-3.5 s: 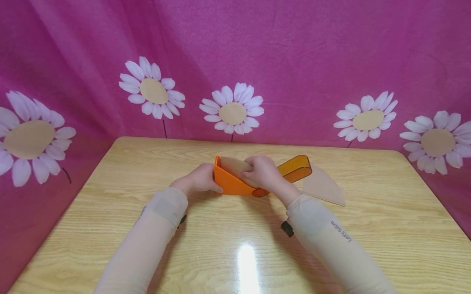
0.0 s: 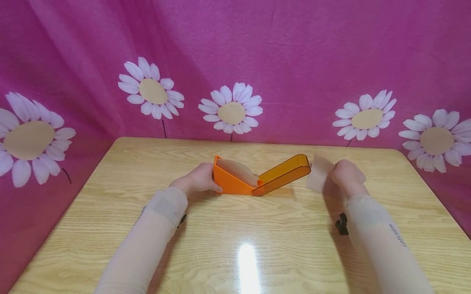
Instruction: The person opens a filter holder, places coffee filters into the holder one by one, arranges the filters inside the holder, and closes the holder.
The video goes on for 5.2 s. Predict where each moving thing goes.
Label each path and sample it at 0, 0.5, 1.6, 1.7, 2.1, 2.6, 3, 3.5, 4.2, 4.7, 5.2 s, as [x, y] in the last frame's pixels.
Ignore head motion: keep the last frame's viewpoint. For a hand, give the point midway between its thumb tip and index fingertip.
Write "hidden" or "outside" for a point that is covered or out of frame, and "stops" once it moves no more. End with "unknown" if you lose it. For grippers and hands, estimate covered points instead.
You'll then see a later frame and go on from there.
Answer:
brown paper coffee filter: [322, 176] [330, 169] [332, 140] [330, 137] [319, 131] [291, 133] [271, 144] [254, 153] [243, 166] [238, 168] [237, 168]
right hand: [333, 174] [336, 168] [336, 139] [335, 137] [327, 132] [299, 134] [279, 145] [267, 153] [257, 163] [250, 168] [246, 171]

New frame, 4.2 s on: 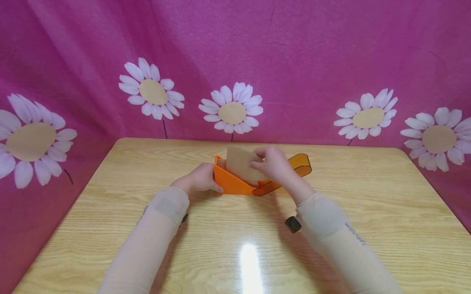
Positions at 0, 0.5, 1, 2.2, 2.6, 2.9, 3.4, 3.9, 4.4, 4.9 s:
right hand: [257, 162] [250, 168] [247, 171] [243, 175] [245, 176] [251, 165] [285, 162] [295, 168] [292, 166] [285, 161]

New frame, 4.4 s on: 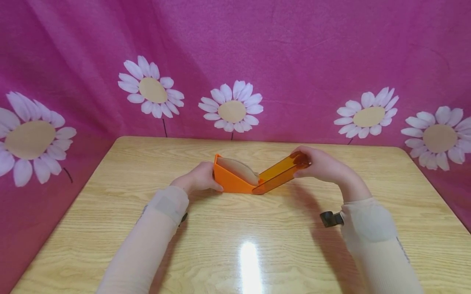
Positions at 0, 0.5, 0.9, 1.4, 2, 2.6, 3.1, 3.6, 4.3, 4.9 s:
right hand: [292, 165] [285, 160] [276, 157] [260, 157] [248, 159] [239, 163] [237, 164] [235, 164] [234, 164] [238, 167]

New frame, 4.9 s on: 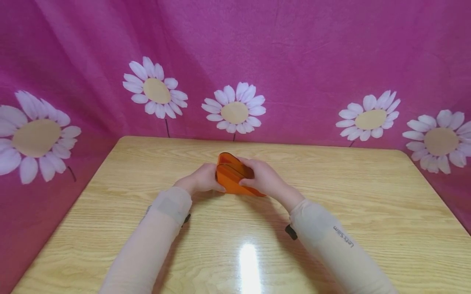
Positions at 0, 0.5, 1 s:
orange filter holder with hinged lid: [237, 180] [251, 176] hidden
left hand: [231, 183] [243, 177] unknown
right hand: [241, 168] [254, 165] unknown

